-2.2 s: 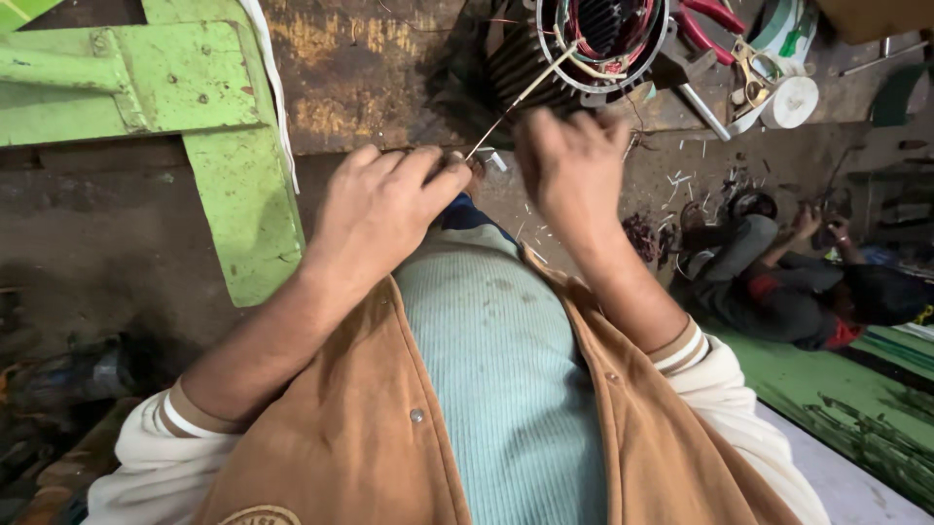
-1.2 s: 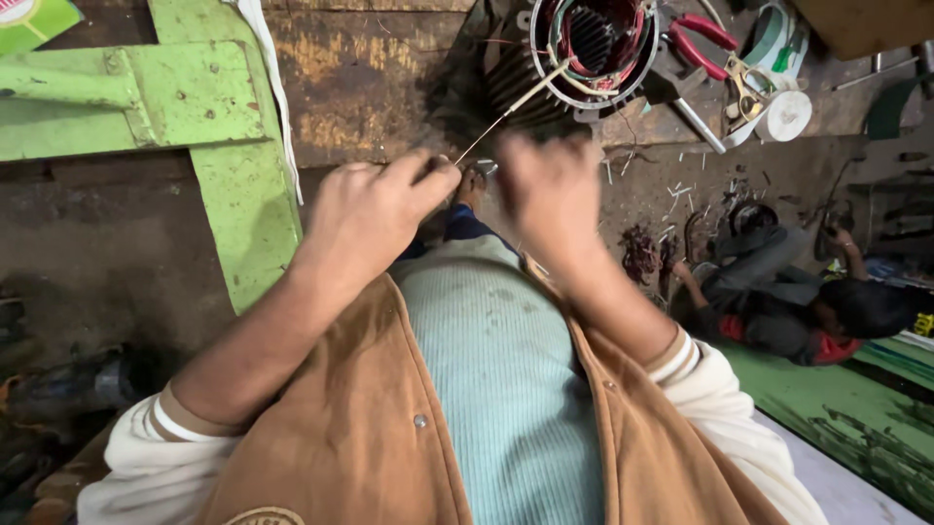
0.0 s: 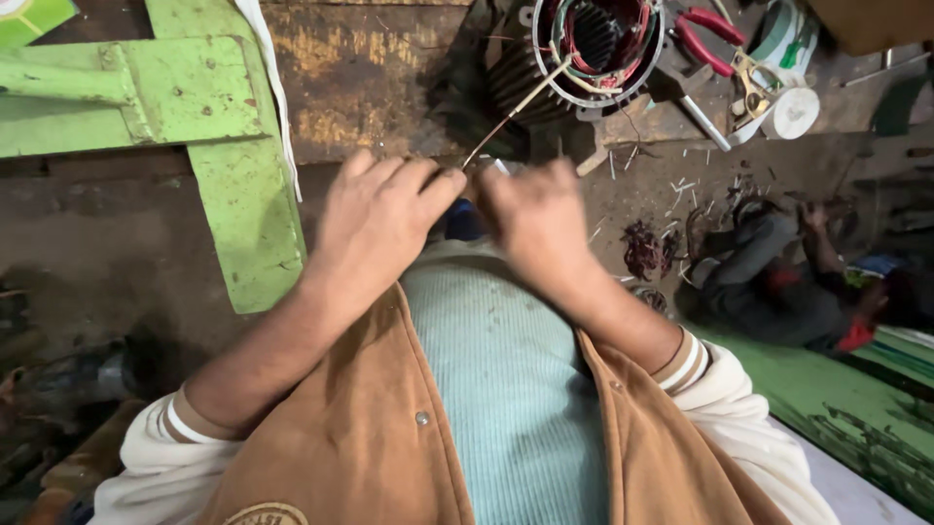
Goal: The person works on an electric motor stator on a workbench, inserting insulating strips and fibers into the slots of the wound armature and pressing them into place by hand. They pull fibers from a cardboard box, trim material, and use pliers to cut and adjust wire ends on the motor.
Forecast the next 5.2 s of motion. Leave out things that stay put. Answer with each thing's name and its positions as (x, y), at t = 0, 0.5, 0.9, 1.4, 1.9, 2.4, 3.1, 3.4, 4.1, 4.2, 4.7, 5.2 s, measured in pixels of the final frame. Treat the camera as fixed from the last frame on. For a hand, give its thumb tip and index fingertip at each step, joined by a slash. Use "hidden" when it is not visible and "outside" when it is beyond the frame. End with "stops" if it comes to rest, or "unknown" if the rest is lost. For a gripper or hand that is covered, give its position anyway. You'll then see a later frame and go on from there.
left hand: (424, 195)/(451, 175) (467, 188)/(480, 177) (424, 178)/(446, 160) (419, 190)/(448, 168) (423, 200)/(449, 177) (418, 196)/(445, 175) (433, 198)/(452, 177) (452, 169)/(463, 169) (421, 190)/(444, 169) (420, 189)/(442, 167) (456, 201)/(456, 197) (427, 187)/(450, 174)
right hand: (490, 177)/(502, 163) (516, 174)/(521, 160) (507, 150)/(516, 149) (502, 171)/(508, 160) (501, 174)/(508, 166) (493, 168)/(505, 160) (511, 179)/(509, 167) (545, 144)/(550, 131) (490, 166)/(496, 162) (500, 166)/(500, 156) (498, 184)/(503, 181) (503, 169)/(509, 149)

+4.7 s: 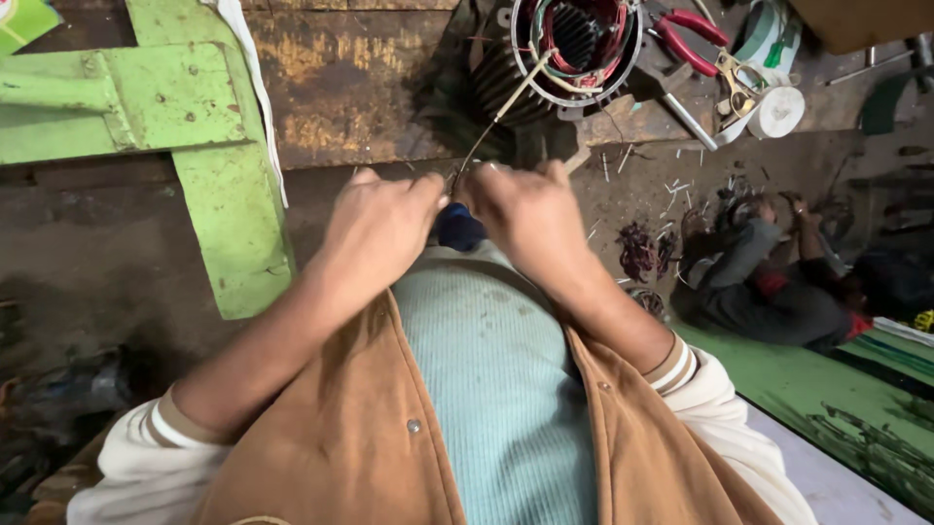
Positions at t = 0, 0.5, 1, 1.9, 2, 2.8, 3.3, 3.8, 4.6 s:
left hand: (441, 204)/(441, 201) (409, 191)/(432, 177) (402, 189)/(434, 168) (415, 171)/(427, 165) (412, 181)/(427, 174) (448, 177)/(450, 166) (427, 178)/(431, 162) (427, 185)/(435, 163) (428, 177)/(433, 154)
right hand: (483, 187)/(488, 183) (488, 172)/(493, 151) (481, 170)/(491, 163) (495, 159)/(503, 145) (492, 162)/(497, 149) (486, 164)/(499, 162) (484, 156)/(494, 146) (482, 159)/(493, 154) (485, 168)/(489, 150)

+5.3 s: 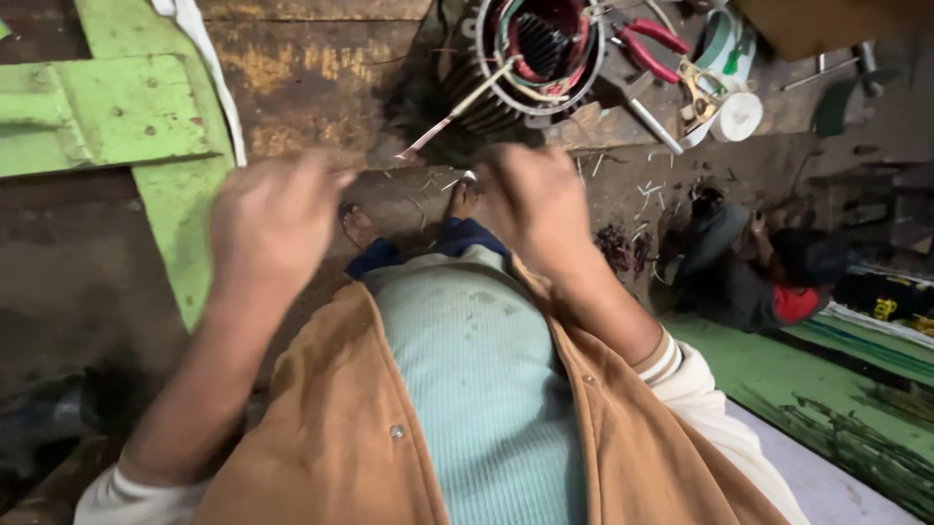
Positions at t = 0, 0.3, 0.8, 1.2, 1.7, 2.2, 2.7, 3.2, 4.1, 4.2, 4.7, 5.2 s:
finned electric motor stator with copper windings: (528, 55) (528, 55) (525, 40) (523, 33) (519, 21) (528, 8) stops
left hand: (345, 175)/(335, 163) (238, 206)/(230, 194) (548, 164)/(515, 133) (516, 145)/(504, 129) outside unknown
right hand: (485, 182)/(487, 167) (668, 101)/(666, 96) (653, 60)/(635, 54) (632, 73)/(622, 77) (517, 219)/(514, 199) (555, 150)/(532, 124) (551, 136)/(555, 128) (534, 159)/(531, 149) (567, 114)/(559, 105) (563, 141)/(553, 129) (538, 153)/(536, 145) (538, 146)/(531, 136)

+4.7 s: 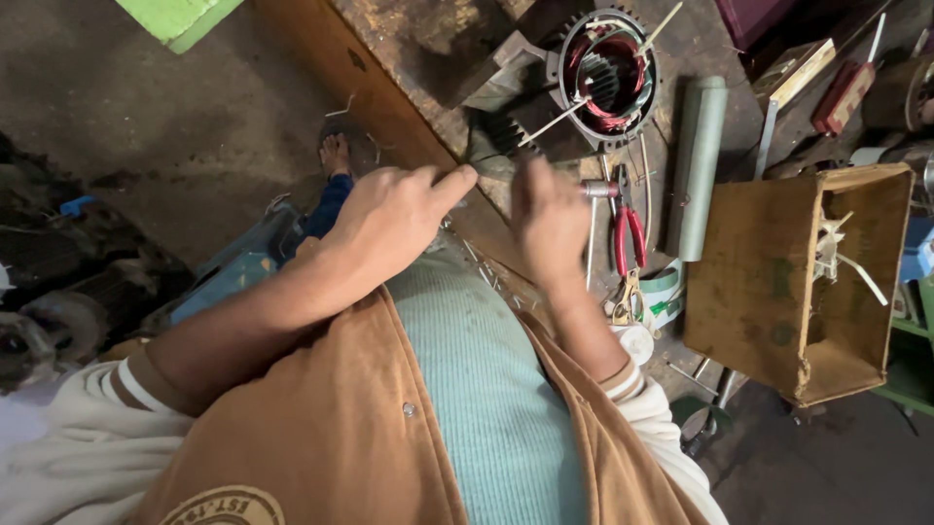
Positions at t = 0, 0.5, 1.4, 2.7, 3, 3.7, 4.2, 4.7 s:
left hand: (430, 201)/(462, 170) (437, 198)/(457, 171) (427, 197)/(461, 163) (440, 182)/(449, 177) (428, 207)/(455, 177) (428, 214)/(453, 175) (451, 199)/(462, 165) (423, 200)/(456, 169)
right hand: (503, 189)/(508, 180) (507, 186)/(510, 173) (493, 192)/(509, 177) (495, 175)/(498, 164) (511, 187)/(512, 171) (506, 184)/(508, 169) (530, 176)/(537, 156) (489, 188)/(501, 164)

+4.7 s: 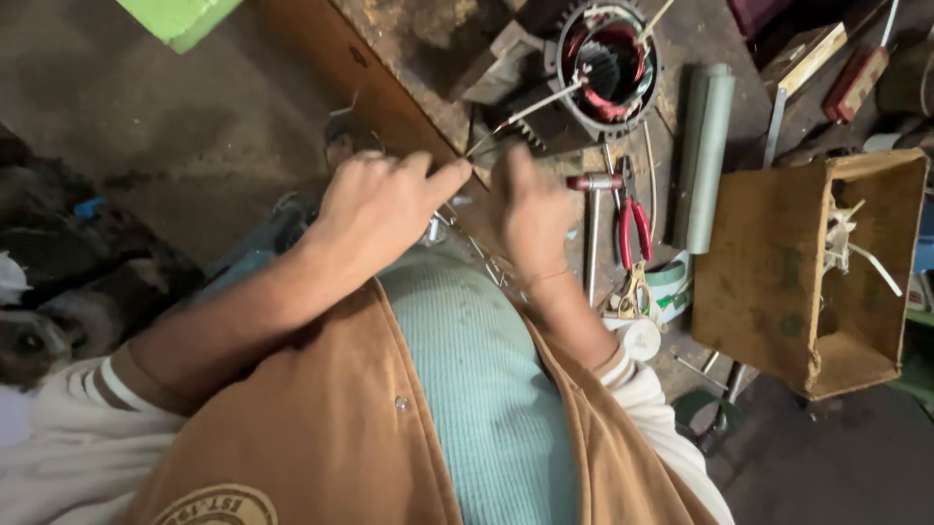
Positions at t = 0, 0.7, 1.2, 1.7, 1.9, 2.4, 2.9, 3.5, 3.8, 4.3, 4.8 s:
left hand: (422, 194)/(454, 161) (438, 222)/(454, 163) (433, 176)/(447, 162) (424, 178)/(444, 165) (435, 181)/(445, 167) (428, 183)/(454, 160) (428, 186)/(454, 159) (433, 180)/(457, 152) (432, 184)/(448, 159) (447, 177)/(469, 158) (436, 189)/(466, 164)
right hand: (490, 180)/(501, 156) (497, 168)/(504, 151) (493, 176)/(495, 148) (487, 187)/(489, 160) (475, 189)/(480, 163) (514, 162)/(517, 146) (494, 176)/(497, 164) (498, 168)/(498, 147) (501, 166)/(504, 145) (527, 163)/(535, 144) (501, 169)/(510, 154)

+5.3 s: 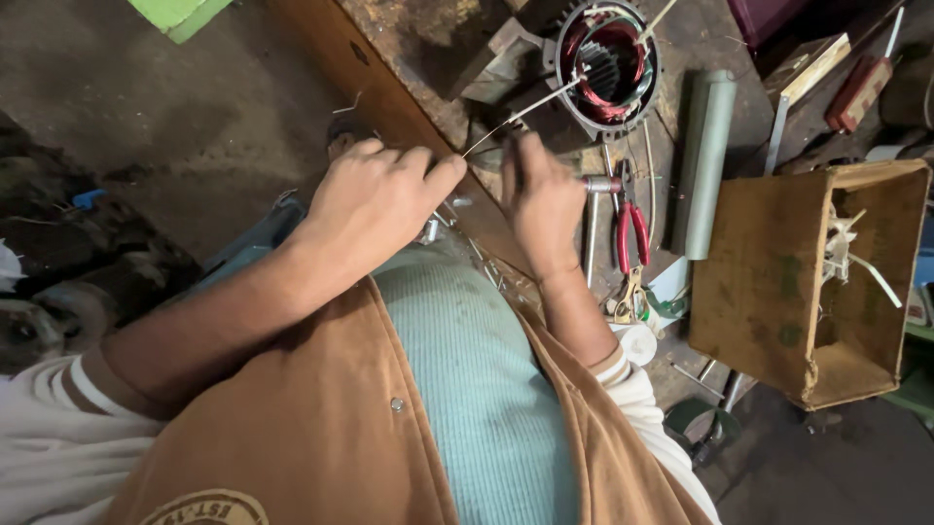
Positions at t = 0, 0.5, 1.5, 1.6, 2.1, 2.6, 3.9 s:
left hand: (423, 189)/(446, 161) (434, 199)/(443, 177) (423, 217)/(451, 152) (421, 210)/(450, 156) (424, 200)/(445, 157) (435, 180)/(452, 150) (426, 184)/(449, 158)
right hand: (484, 171)/(492, 166) (475, 190)/(478, 169) (480, 177)/(489, 168) (499, 161)/(506, 166) (487, 176)/(491, 165) (522, 164)/(528, 150) (497, 182)/(506, 166)

